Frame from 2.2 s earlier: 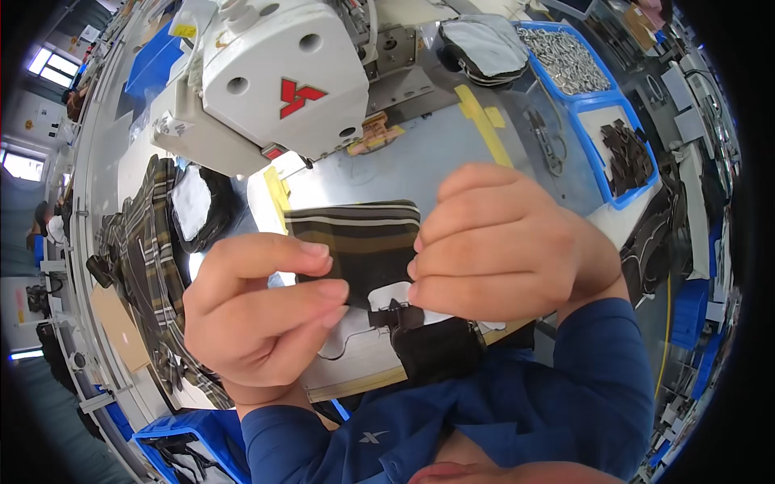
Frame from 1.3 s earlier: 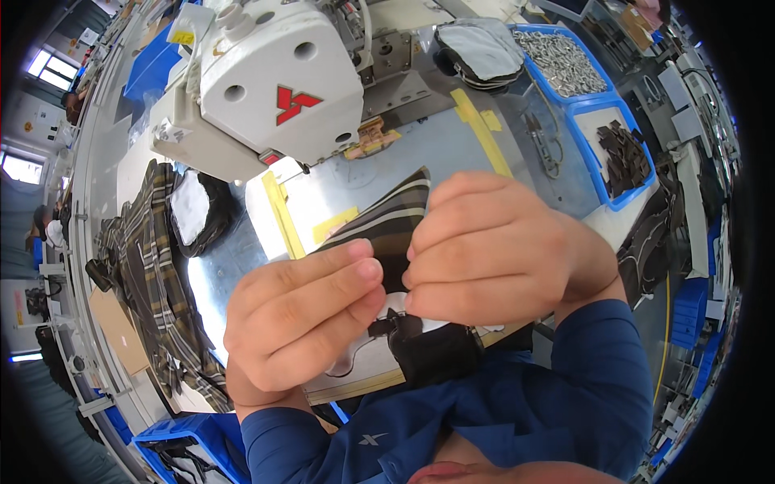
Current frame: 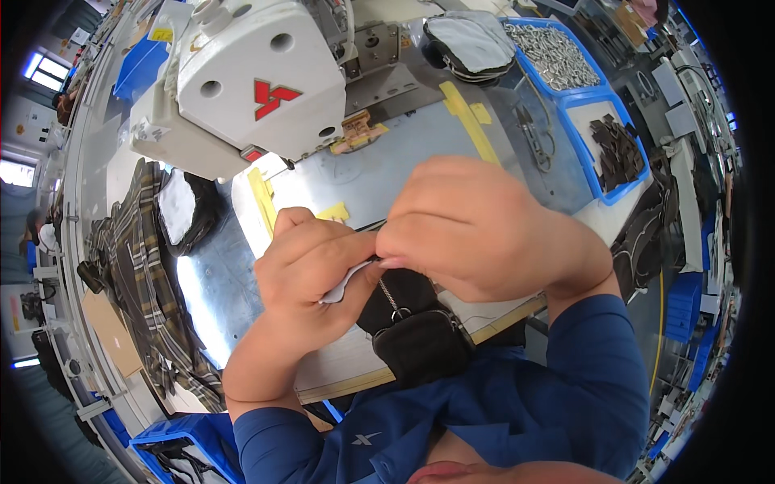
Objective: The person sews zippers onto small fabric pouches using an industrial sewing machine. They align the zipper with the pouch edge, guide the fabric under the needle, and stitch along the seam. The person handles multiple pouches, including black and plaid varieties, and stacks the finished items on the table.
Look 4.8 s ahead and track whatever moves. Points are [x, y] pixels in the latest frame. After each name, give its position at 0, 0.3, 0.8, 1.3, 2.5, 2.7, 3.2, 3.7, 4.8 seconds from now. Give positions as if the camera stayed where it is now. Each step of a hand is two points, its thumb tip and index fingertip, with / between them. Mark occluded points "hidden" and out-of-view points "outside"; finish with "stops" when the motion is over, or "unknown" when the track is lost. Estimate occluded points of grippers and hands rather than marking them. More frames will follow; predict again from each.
long black zippered bag panel with pocket: [395, 298] [391, 293] [405, 262] [409, 254] [405, 243] [407, 248] [407, 252] [399, 251] [408, 249]
left hand: [378, 260]/[379, 241] [389, 240]/[380, 219] [373, 168]/[369, 160] [400, 234]/[372, 170] [404, 242]/[374, 165] [403, 242]/[372, 166] [402, 243]/[371, 168] [387, 243]/[361, 168] [405, 245]/[391, 193]
right hand: [409, 261]/[407, 247] [398, 240]/[397, 223] [383, 171]/[387, 173] [384, 159]/[407, 156] [392, 218]/[380, 171] [393, 219]/[380, 171] [393, 222]/[387, 176] [415, 171]/[418, 141] [385, 171]/[375, 151]

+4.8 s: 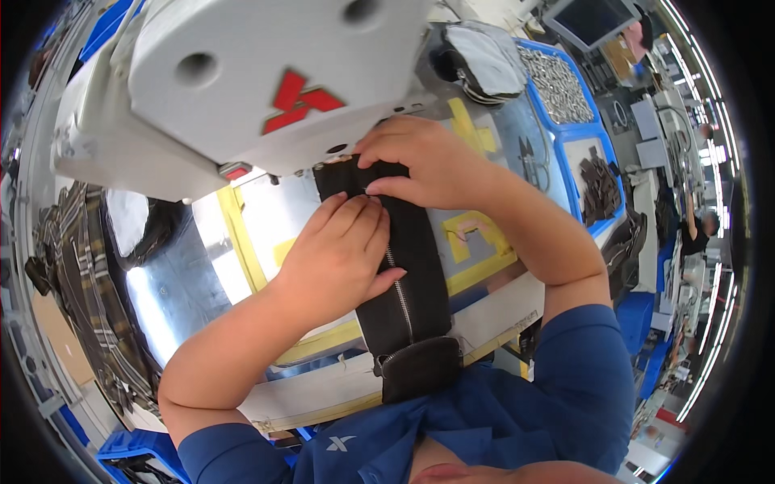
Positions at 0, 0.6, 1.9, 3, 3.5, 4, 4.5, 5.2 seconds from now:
long black zippered bag panel with pocket: [397, 278] [400, 272] [375, 279] [375, 284] [367, 278] [390, 269] [396, 271] [399, 277]
small silver metal ring: hidden hidden hidden hidden hidden hidden [550, 100] [372, 185]
left hand: [392, 272]/[384, 215] [396, 274]/[386, 219] [367, 246]/[332, 198] [366, 253]/[326, 201] [357, 254]/[332, 187] [372, 250]/[356, 185] [382, 256]/[376, 208] [385, 255]/[373, 195]
right hand: [379, 189]/[371, 164] [381, 190]/[370, 173] [368, 192]/[353, 179] [363, 203]/[344, 180] [357, 206]/[343, 184] [541, 102]/[545, 103] [547, 107]/[548, 102] [382, 181]/[372, 172]

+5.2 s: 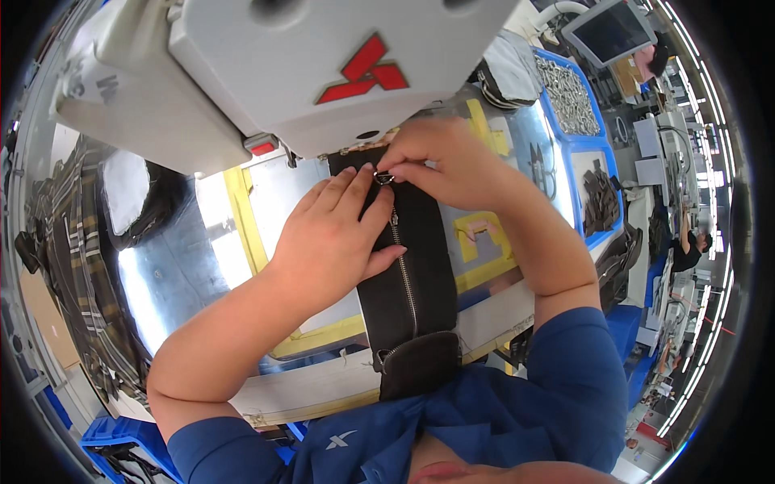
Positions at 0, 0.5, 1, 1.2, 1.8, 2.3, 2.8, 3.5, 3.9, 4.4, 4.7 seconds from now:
long black zippered bag panel with pocket: [406, 273] [406, 273] [406, 270] [407, 269] [405, 268] [402, 270] [378, 277] [380, 273] [376, 275] [377, 282] [378, 287]
small silver metal ring: [384, 178] [382, 177] [375, 174] [376, 164] hidden hidden hidden hidden hidden hidden hidden
left hand: [391, 250]/[385, 188] [391, 251]/[381, 184] [389, 254]/[378, 183] [389, 254]/[380, 179] [389, 253]/[375, 177] [380, 238]/[369, 177] [357, 229]/[336, 171] [357, 238]/[341, 172] [356, 241]/[339, 169] [359, 257]/[335, 170] [368, 271]/[331, 171]
right hand: [395, 175]/[385, 164] [397, 173]/[385, 167] [395, 176]/[393, 166] [386, 160]/[390, 153] [398, 178]/[387, 162] [396, 178]/[386, 163] [363, 167]/[353, 156] [375, 180]/[370, 170] [368, 187]/[364, 168] [354, 232]/[364, 163] [357, 231]/[363, 164]

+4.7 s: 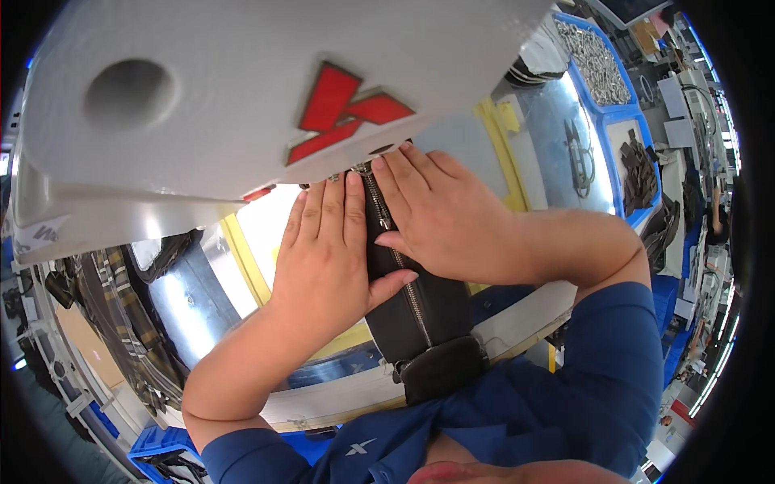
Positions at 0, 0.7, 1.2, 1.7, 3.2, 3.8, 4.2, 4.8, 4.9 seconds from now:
long black zippered bag panel with pocket: [413, 294] [408, 291] [408, 292] [406, 291] [428, 335] stops
small zippered pouch with white lining: [540, 57] [540, 57] [540, 57] [540, 57] [415, 282] [410, 275] [415, 278] stops
left hand: [402, 275]/[350, 176] [394, 273]/[345, 168] [390, 263]/[346, 164] [390, 261]/[348, 163] [389, 305]/[312, 215] [347, 230]/[343, 215] [352, 239]/[351, 217] [359, 240]/[355, 226] [359, 238]/[356, 226]
right hand: [387, 236]/[385, 164] [384, 228]/[379, 155] [385, 227]/[378, 153] [384, 225]/[378, 154] [462, 242]/[453, 240] [408, 218]/[393, 204] [401, 222]/[392, 214] [400, 228]/[391, 219] [396, 233]/[389, 220]

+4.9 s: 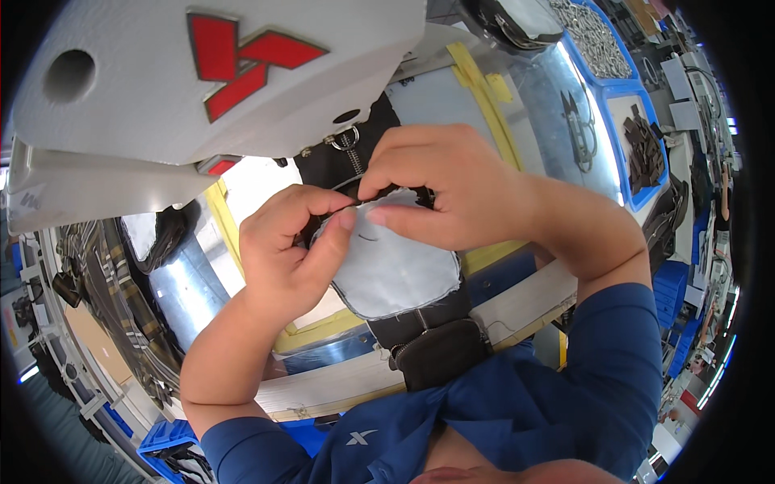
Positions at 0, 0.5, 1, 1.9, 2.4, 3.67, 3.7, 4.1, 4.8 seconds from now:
small zippered pouch with white lining: [392, 254] [392, 251] [389, 248] [358, 193] [359, 192] [374, 171] [375, 170] [379, 171] [380, 182]
left hand: [347, 217]/[343, 204] [342, 208]/[338, 200] [334, 196]/[328, 192] [297, 149]/[284, 131] [301, 143]/[285, 128] [310, 151]/[305, 129] [310, 153]/[304, 130] [305, 156]/[299, 136] [336, 257]/[319, 209]
right hand: [383, 209]/[375, 196] [378, 193]/[375, 185] [369, 180]/[374, 173] [350, 120]/[366, 116] [343, 123]/[364, 113] [368, 115]/[388, 109] [368, 115]/[388, 109] [377, 116]/[394, 109] [378, 114]/[397, 107]

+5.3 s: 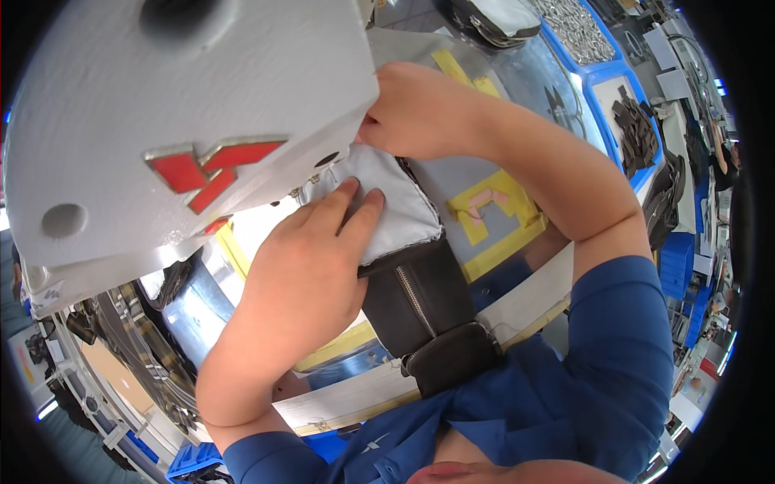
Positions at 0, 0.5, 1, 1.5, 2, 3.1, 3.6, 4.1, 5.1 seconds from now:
long black zippered bag panel with pocket: [412, 293] [399, 303] [395, 303] [395, 303] [408, 296] [436, 310] [636, 322] [727, 273] hidden
small zippered pouch with white lining: [374, 211] [358, 217] [359, 216] [359, 216] [370, 208] [404, 179] hidden hidden hidden
left hand: [350, 270]/[377, 198] [354, 279]/[358, 212] [358, 282]/[357, 215] unknown
right hand: [358, 131]/[374, 124] [350, 137]/[358, 132] [352, 132]/[365, 129] [352, 135]/[362, 131] [360, 128]/[370, 123] [443, 147]/[398, 124] [699, 151]/[685, 127] unknown

